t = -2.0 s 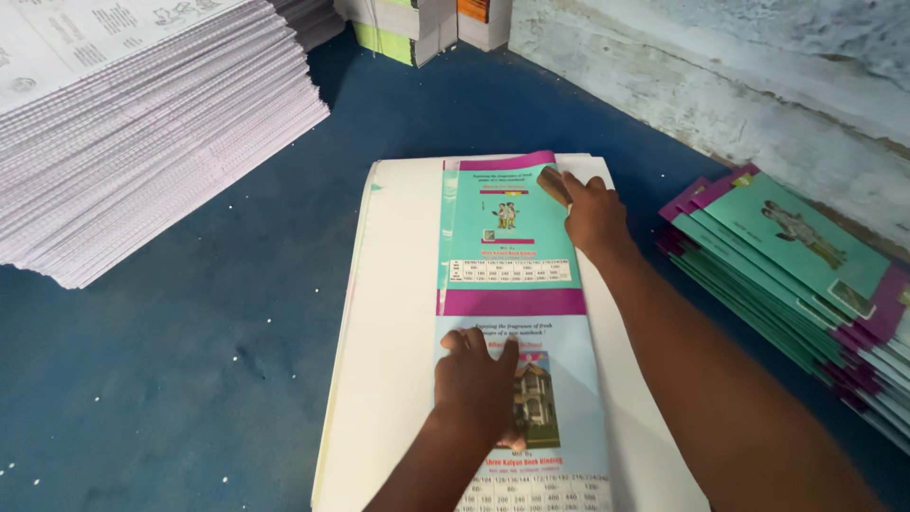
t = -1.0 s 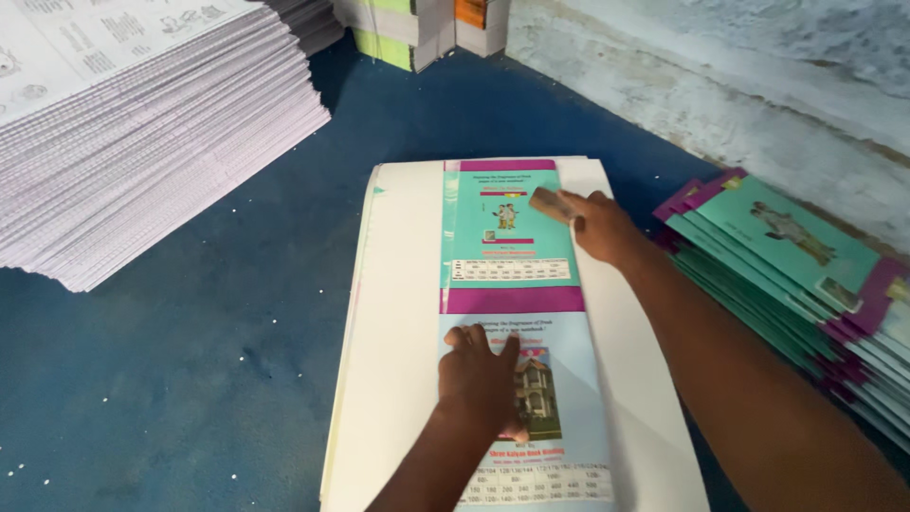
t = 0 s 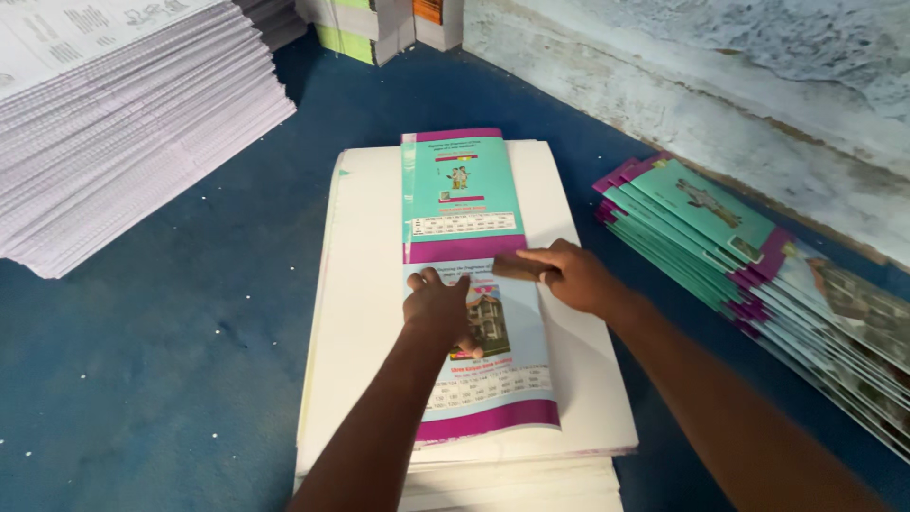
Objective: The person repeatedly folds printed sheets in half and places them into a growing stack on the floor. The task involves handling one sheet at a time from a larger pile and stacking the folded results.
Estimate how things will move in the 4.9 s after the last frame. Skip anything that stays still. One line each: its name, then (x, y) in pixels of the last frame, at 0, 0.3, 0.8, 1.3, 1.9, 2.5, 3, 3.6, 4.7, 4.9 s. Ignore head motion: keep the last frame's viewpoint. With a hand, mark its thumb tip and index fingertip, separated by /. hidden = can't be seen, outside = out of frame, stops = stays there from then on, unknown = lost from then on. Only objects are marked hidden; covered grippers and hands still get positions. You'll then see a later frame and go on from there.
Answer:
teal and purple printed sheet: (471, 262) (470, 259) (470, 257) (469, 260) (470, 261) (507, 282) (562, 264) (774, 170) (793, 262) (793, 262)
brown wooden creasing block: (523, 269) (541, 309) (560, 363) (578, 430) (650, 360) (691, 452) stops
left hand: (475, 362)/(463, 277) (475, 359)/(463, 275) (473, 357)/(461, 274) (471, 358)/(458, 276) (474, 356)/(453, 282) (540, 377)/(496, 317) (563, 343)/(504, 287) (558, 356)/(506, 304) (516, 366)/(500, 323) (487, 350)/(478, 305)
right hand: (544, 277)/(521, 253) (552, 310)/(524, 283) (566, 347)/(531, 324) (582, 402)/(542, 385) (629, 347)/(626, 313) (614, 317)/(605, 322) (633, 272)/(635, 258) (877, 179)/(849, 167) (733, 305)/(736, 280) (618, 308)/(637, 291)

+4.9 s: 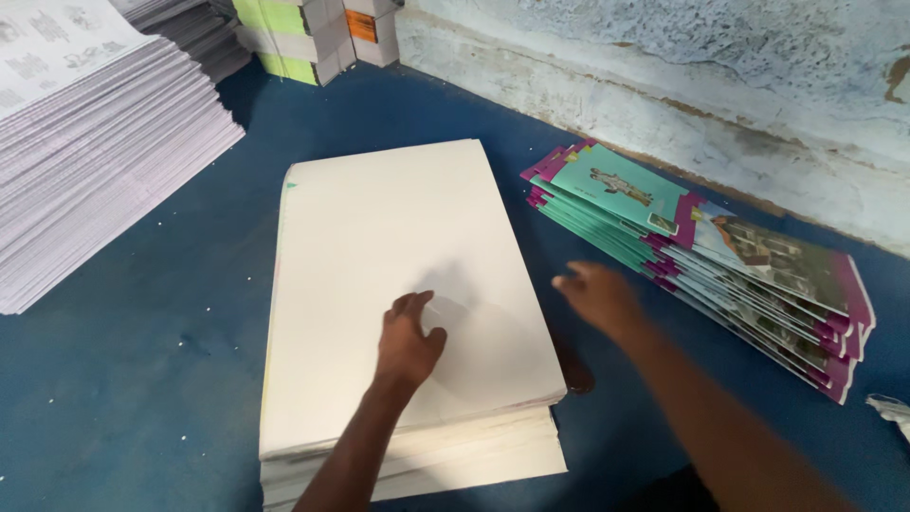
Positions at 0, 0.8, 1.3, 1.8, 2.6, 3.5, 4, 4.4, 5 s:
teal and purple printed sheet: (404, 279) (403, 277) (404, 265) (433, 284) (430, 283) (416, 251) (404, 252) (404, 257) (401, 266)
left hand: (438, 333)/(427, 293) (377, 362)/(351, 336) (297, 339)/(268, 336) (330, 349)/(314, 327) (352, 348)/(344, 310) (377, 301)/(381, 305) (381, 301)/(374, 313) (371, 301)/(364, 314) (372, 332)/(343, 323)
right hand: (558, 284)/(576, 267) (522, 305)/(538, 284) (536, 287)/(531, 279) (561, 293)/(558, 256) (502, 294)/(491, 257) (405, 320)/(401, 294) (412, 296)/(402, 266) (413, 271)/(425, 224) (404, 290)/(411, 240)

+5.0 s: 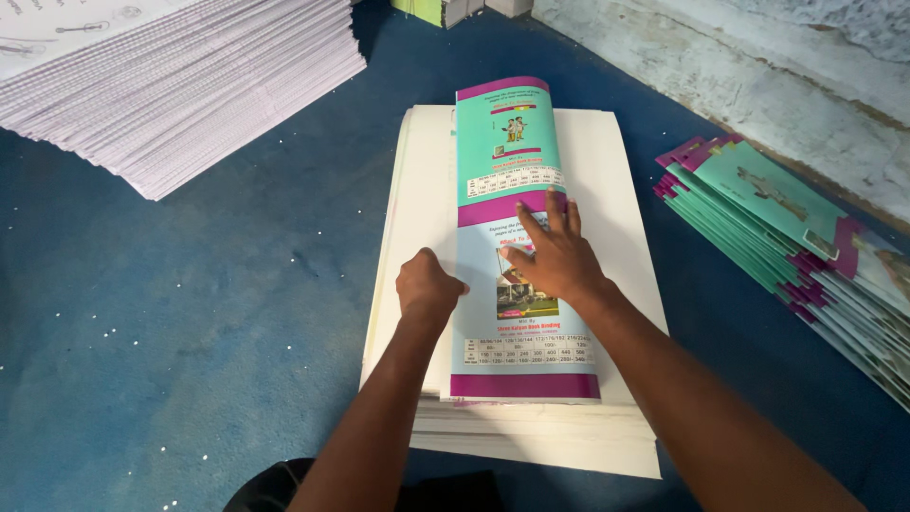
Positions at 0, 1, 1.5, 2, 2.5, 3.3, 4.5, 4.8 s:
brown wooden creasing block: hidden hidden hidden hidden hidden (669, 366) (564, 263) (558, 221)
left hand: (465, 291)/(438, 276) (457, 285)/(465, 263) (494, 306)/(499, 252) (496, 304)/(504, 260) (514, 333)/(496, 262) (506, 334)/(494, 262) (511, 337)/(497, 267) (512, 342)/(496, 270)
right hand: (504, 257)/(521, 206) (494, 259)/(512, 209) (511, 254)/(533, 205) (512, 261)/(532, 220) (551, 261)/(557, 226) (661, 347)/(669, 323) (577, 275)/(560, 247) (574, 234)/(558, 207)

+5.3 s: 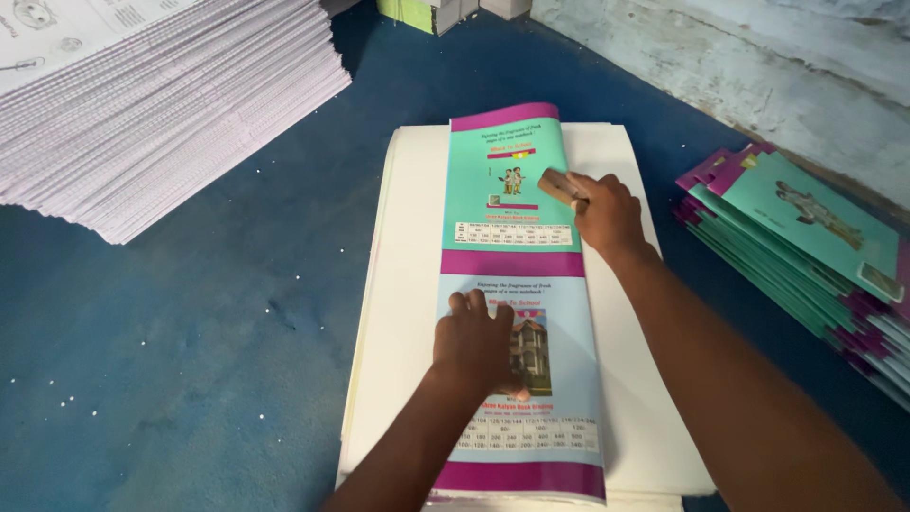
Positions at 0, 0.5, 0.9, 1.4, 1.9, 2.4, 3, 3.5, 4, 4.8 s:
teal and purple printed sheet: (516, 280) (518, 281) (519, 280) (518, 278) (517, 277) (515, 267) (517, 264) (517, 268) (516, 266) (565, 291)
brown wooden creasing block: (564, 189) (566, 148) (566, 136) (563, 181) (567, 253) (582, 294) (598, 385) (613, 454) (707, 352) (733, 448)
left hand: (520, 403)/(498, 316) (522, 416)/(498, 317) (526, 418)/(500, 319) (521, 406)/(497, 307) (517, 391)/(499, 298) (519, 372)/(501, 288) (520, 363)/(499, 282) (519, 361)/(499, 276) (518, 362)/(496, 276) (581, 381)/(543, 321)
right hand: (576, 202)/(568, 173) (575, 167)/(579, 139) (578, 151)/(579, 130) (572, 195)/(567, 171) (576, 261)/(561, 233) (587, 297)/(572, 267) (605, 377)/(574, 348) (618, 438)/(586, 412) (685, 341)/(694, 307) (661, 332)/(663, 320)

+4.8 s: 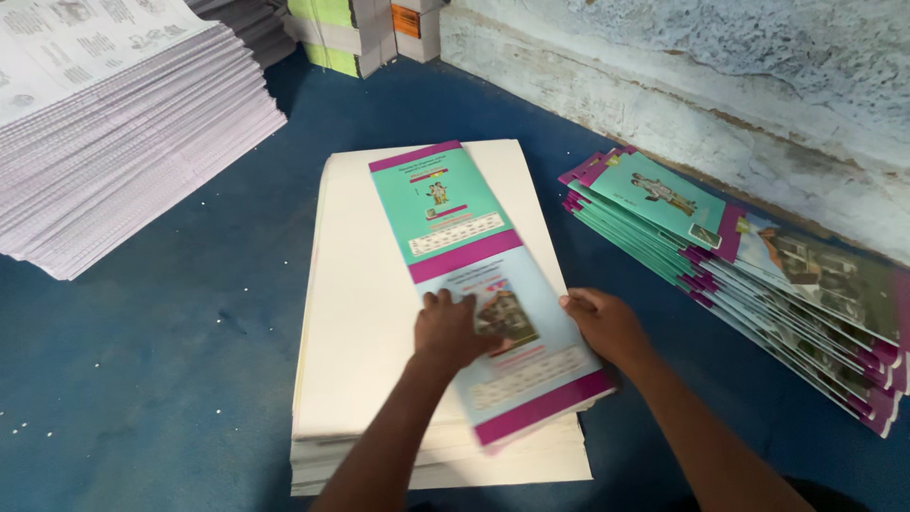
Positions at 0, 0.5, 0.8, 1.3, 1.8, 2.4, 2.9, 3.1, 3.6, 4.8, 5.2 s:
teal and purple printed sheet: (476, 273) (526, 275) (603, 199) (718, 172) (730, 237) stops
teal and purple printed sheet: (419, 284) (419, 284) (419, 284) (419, 284) (419, 284) (419, 284) (419, 284) (440, 276) (450, 269) (474, 284) (489, 250)
left hand: (503, 350)/(469, 307) (527, 343)/(509, 298) (500, 330)/(482, 296) (500, 335)/(483, 299) (498, 339)/(484, 306) (426, 332)/(414, 297) (395, 346)/(370, 317) (395, 346)/(370, 318) (365, 328)/(342, 307) (402, 342)/(380, 326) (411, 321)/(416, 307)
right hand: (563, 302)/(568, 295) (589, 282)/(590, 275) (685, 207)/(689, 187) (819, 205)/(800, 188) (799, 305)/(779, 280) (596, 286)/(612, 264) (541, 322)/(571, 312) (544, 325)/(576, 300) (559, 301)/(561, 283) (542, 296)/(542, 260) (487, 322)/(477, 284)

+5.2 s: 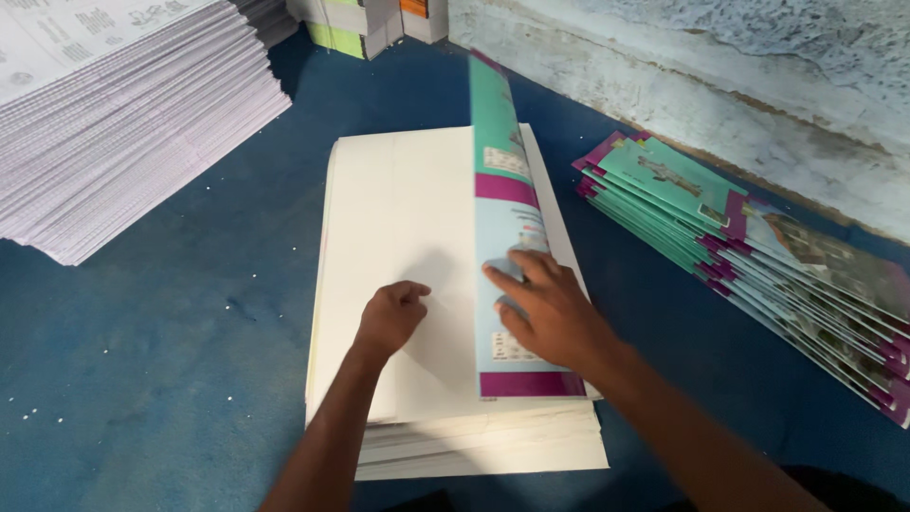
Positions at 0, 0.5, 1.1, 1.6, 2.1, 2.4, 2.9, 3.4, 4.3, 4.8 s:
teal and purple printed sheet: (509, 235) (470, 239) (466, 241) (466, 246) (465, 250) (461, 250) (458, 251) (460, 252) (461, 245) (462, 242)
left hand: (421, 308)/(425, 295) (428, 280)/(426, 292) (419, 278)/(418, 293) (420, 286)/(402, 282) (422, 300)/(392, 290) (419, 300)/(392, 289) (417, 301)/(392, 289) (409, 298)/(415, 276) (469, 340)/(438, 278) (466, 341)/(438, 271)
right hand: (501, 309)/(490, 271) (450, 311)/(441, 279) (470, 264)/(490, 216) (462, 271)/(480, 223) (456, 277)/(474, 227) (453, 278)/(471, 226) (451, 279)/(470, 230) (453, 277)/(469, 232) (460, 275)/(471, 239) (561, 266)/(558, 249)

